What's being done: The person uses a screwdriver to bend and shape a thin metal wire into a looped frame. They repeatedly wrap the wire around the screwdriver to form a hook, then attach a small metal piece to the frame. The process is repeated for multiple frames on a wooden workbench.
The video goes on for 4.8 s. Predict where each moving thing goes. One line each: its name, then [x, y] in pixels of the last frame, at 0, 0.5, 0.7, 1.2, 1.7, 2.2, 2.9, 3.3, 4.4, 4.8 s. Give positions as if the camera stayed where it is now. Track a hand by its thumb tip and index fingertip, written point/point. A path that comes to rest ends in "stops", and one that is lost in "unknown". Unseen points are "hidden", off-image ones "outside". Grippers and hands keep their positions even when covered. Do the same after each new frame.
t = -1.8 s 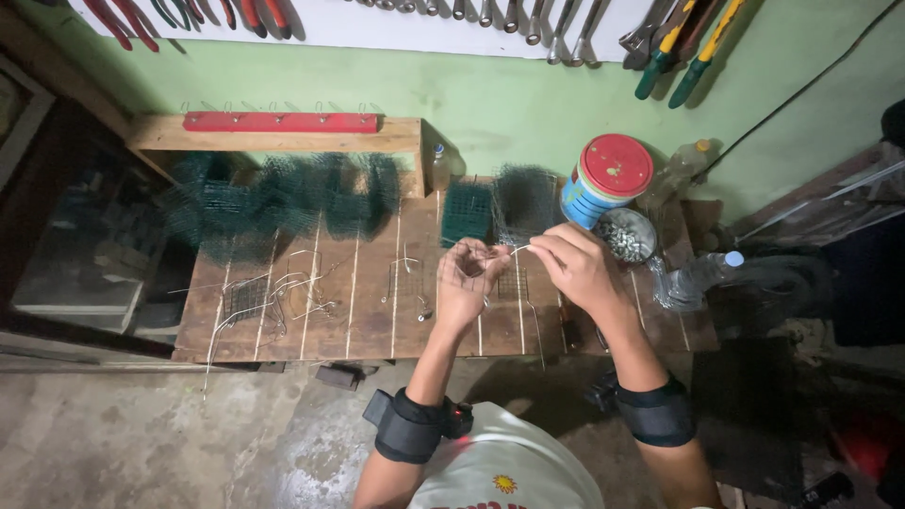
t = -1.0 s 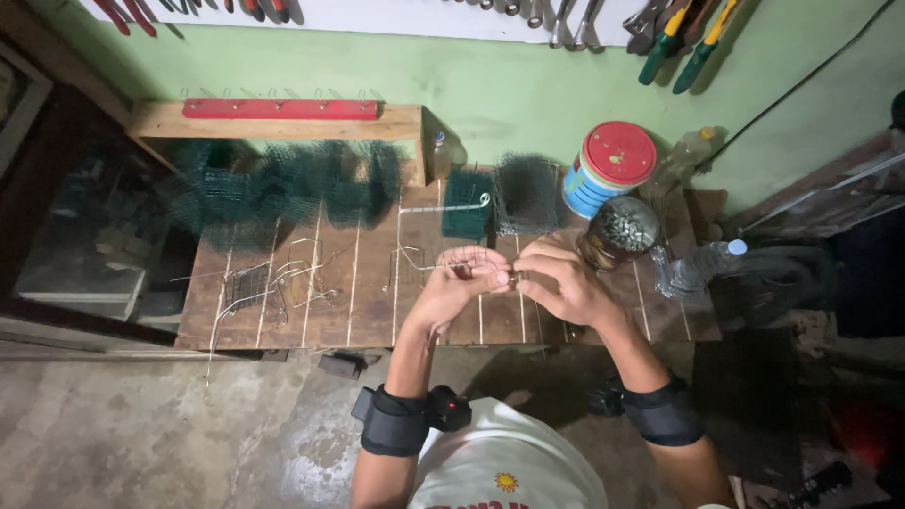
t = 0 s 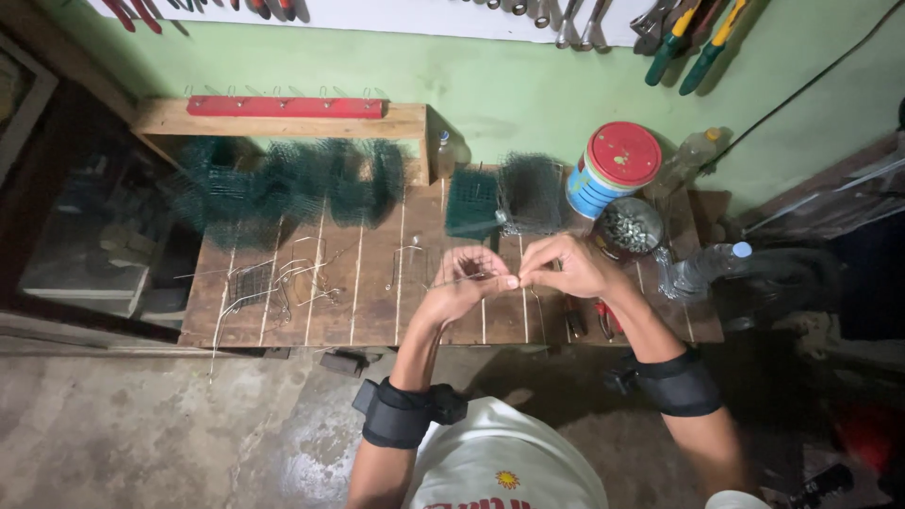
bent wire frame with mesh panel: [455, 263] [454, 265] [450, 263] [456, 264] [439, 274] [407, 218] [386, 198] [369, 193] [358, 186] [360, 188]
left hand: [513, 282]/[504, 275] [510, 260]/[499, 257] [494, 246]/[492, 247] [472, 240]/[472, 238] [444, 228]/[427, 201] [419, 247]/[424, 234] [408, 244]/[403, 210] [394, 237]/[390, 209] [390, 239]/[390, 216] [400, 245]/[395, 221]
right hand: [525, 285]/[520, 281] [521, 261]/[517, 259] [515, 246]/[513, 243] [496, 239]/[497, 238] [474, 226]/[473, 219] [474, 230]/[466, 220] [442, 263]/[434, 255] [433, 258]/[423, 243] [421, 254]/[421, 244] [415, 257]/[415, 244]

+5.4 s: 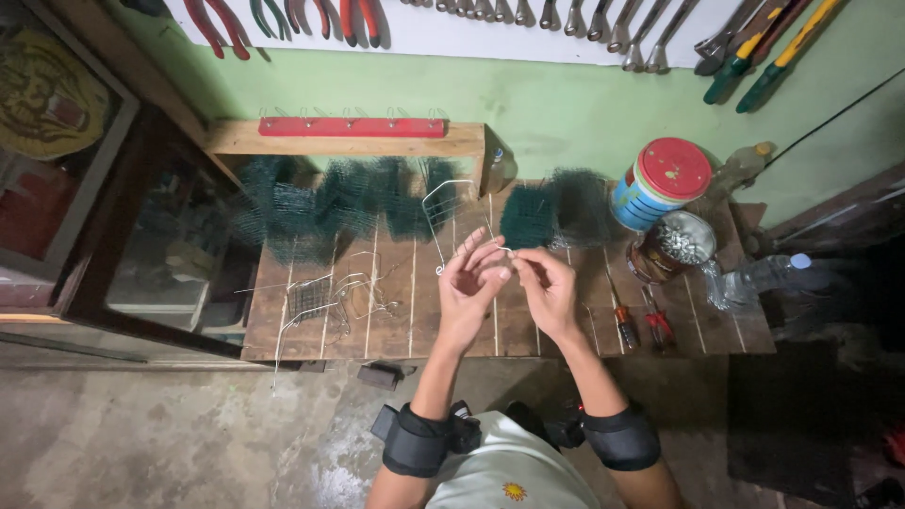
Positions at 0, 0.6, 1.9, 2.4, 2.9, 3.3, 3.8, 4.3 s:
bent wire frame with mesh panel: [451, 218] [479, 266] [508, 293] [489, 290] [517, 288] [531, 281] [515, 279] [533, 278]
screwdriver with orange and black handle: [619, 308] [619, 308] [619, 308] [619, 308] [619, 308] [619, 308] [617, 308] [651, 273]
left hand: [507, 276]/[484, 229] [458, 242]/[459, 216] [504, 252]/[508, 242] [495, 238]/[503, 230] [525, 239]/[530, 228] [525, 241]/[526, 231] [506, 240]/[509, 234] [524, 236]/[526, 230]
right hand: [517, 263]/[511, 259] [548, 245]/[539, 234] [533, 244]/[524, 237] [550, 238]/[541, 229] [598, 235]/[594, 229] [614, 284]/[613, 272] [609, 330]/[619, 318] [644, 292]/[635, 291]

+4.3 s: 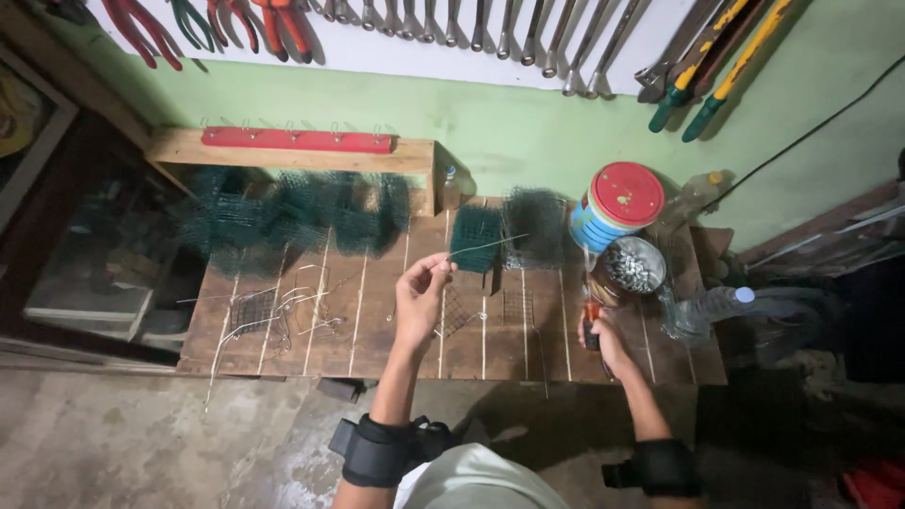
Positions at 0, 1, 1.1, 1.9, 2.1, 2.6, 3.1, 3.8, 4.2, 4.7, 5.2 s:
screwdriver with orange and black handle: [590, 304] [527, 314] [526, 315] [522, 319] [523, 319] [521, 322] [525, 320] stops
left hand: [445, 264]/[450, 257] [463, 263]/[466, 251] [462, 263]/[465, 251] [467, 265]/[471, 254] [468, 264]/[471, 254] [466, 267]/[470, 258] stops
right hand: [590, 322]/[584, 319] [546, 320]/[523, 300] [545, 322]/[522, 302] [538, 323]/[515, 301] [537, 322]/[515, 302] [534, 325]/[512, 302] [539, 323]/[517, 301] stops

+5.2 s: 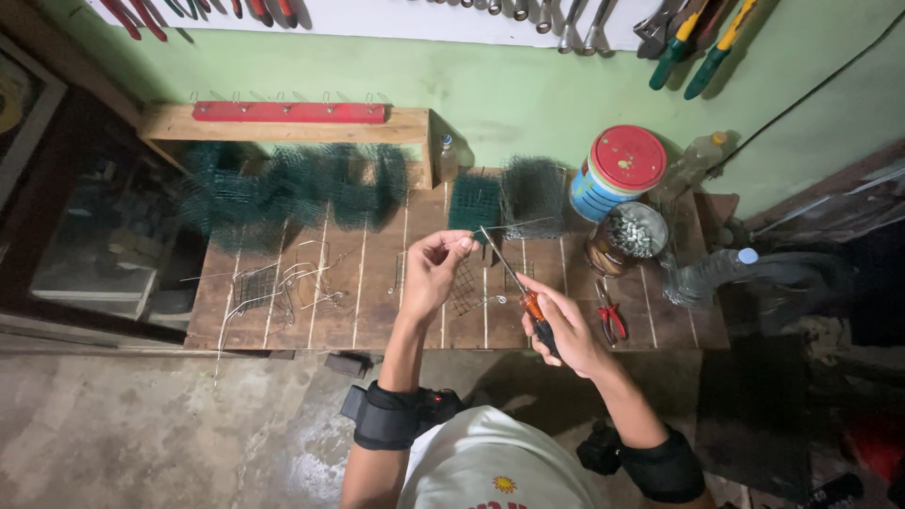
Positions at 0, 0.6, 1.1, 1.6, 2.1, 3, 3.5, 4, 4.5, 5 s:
bent wire frame with mesh panel: [467, 288] [466, 288] [467, 289] [467, 292] [466, 297] [474, 288] [461, 262] [459, 262] [454, 263] [470, 268]
screwdriver with orange and black handle: [526, 296] [524, 295] [525, 298] [530, 295] [526, 294] [572, 234] [576, 243] [558, 235] [555, 231] [531, 224]
left hand: [467, 241]/[471, 236] [468, 242]/[472, 236] [470, 245]/[474, 246] [474, 246]/[477, 253] [478, 247]/[477, 255] [487, 251]/[494, 246] [504, 257]/[488, 214] [507, 251]/[500, 241] [504, 250]/[493, 241] [505, 255]/[507, 243]
right hand: [542, 298]/[520, 276] [540, 296]/[518, 276] [540, 298]/[518, 281] [536, 307]/[524, 308] [520, 313]/[529, 292] [527, 246]/[553, 233] [533, 240]/[564, 214] [524, 247]/[538, 217] [522, 246]/[535, 234] [521, 240]/[529, 229]

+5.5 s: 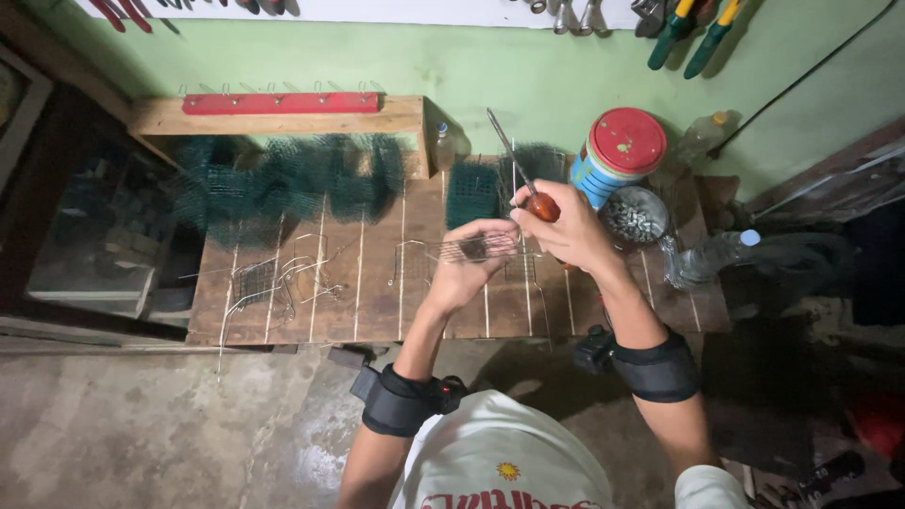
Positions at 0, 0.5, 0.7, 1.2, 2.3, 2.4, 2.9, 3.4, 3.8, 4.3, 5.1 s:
bent wire frame with mesh panel: [464, 250] [441, 247] [435, 240] [409, 251] [391, 268] [388, 268] [381, 275] [391, 268] [385, 265] [377, 270] [390, 271]
screwdriver with orange and black handle: [537, 199] [530, 195] [526, 194] [523, 235] [478, 258] [469, 258] [478, 266] [463, 275] [481, 279] [494, 224] [487, 227]
left hand: [509, 255]/[512, 228] [491, 242]/[490, 225] [486, 241]/[486, 224] [462, 217]/[459, 198] [433, 223]/[431, 210] [430, 222]/[428, 212] [420, 218]/[421, 209] [429, 206]/[428, 197] [419, 208]/[421, 197] [429, 219]/[431, 200] [443, 225]/[442, 213]
right hand: [515, 214]/[520, 211] [503, 214]/[507, 213] [497, 212]/[504, 210] [517, 262]/[511, 214] [476, 272]/[475, 244] [469, 272]/[466, 242] [481, 272]/[466, 245] [482, 272]/[449, 254] [479, 279]/[465, 257] [466, 235]/[474, 222] [448, 232]/[469, 233]

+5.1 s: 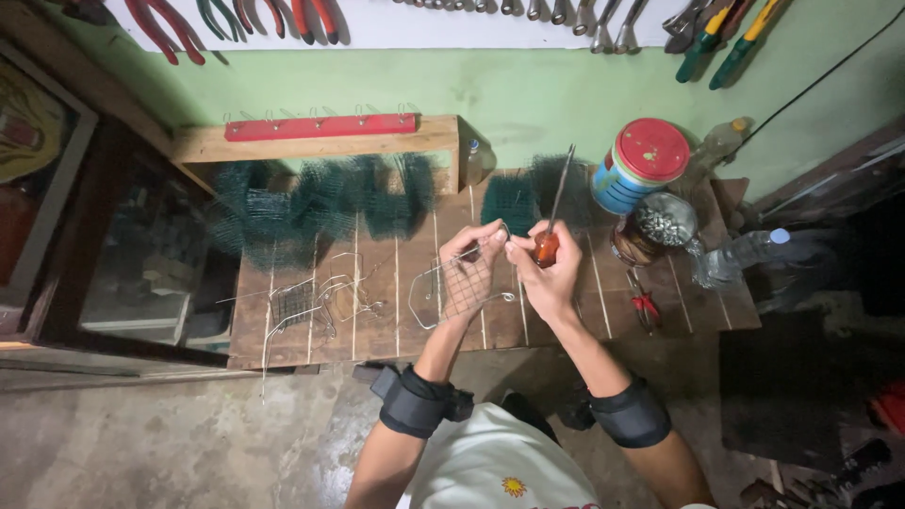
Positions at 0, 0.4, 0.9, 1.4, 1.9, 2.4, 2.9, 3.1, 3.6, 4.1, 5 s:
bent wire frame with mesh panel: [452, 284] [446, 274] [460, 290] [451, 272] [445, 282] [442, 286] [446, 284] [446, 284] [444, 285] [447, 285] [426, 270]
screwdriver with orange and black handle: [549, 236] [550, 241] [552, 236] [550, 243] [546, 302] [540, 304] [538, 300] [538, 301] [536, 298] [533, 298] [552, 267]
left hand: [503, 236]/[502, 224] [489, 225]/[487, 212] [507, 236]/[507, 227] [503, 235]/[501, 231] [487, 229]/[479, 237] [481, 228]/[470, 239] [481, 226]/[473, 238] [482, 226]/[474, 238] [479, 227]/[472, 239] [483, 230]/[481, 216] [459, 223]/[450, 205]
right hand: [509, 243]/[531, 243] [528, 245]/[532, 239] [518, 247]/[535, 238] [515, 255]/[535, 245] [549, 299]/[531, 262] [539, 300]/[522, 267] [537, 295]/[520, 262] [535, 294]/[519, 261] [534, 289]/[518, 259] [530, 295]/[515, 264] [535, 286]/[548, 278]

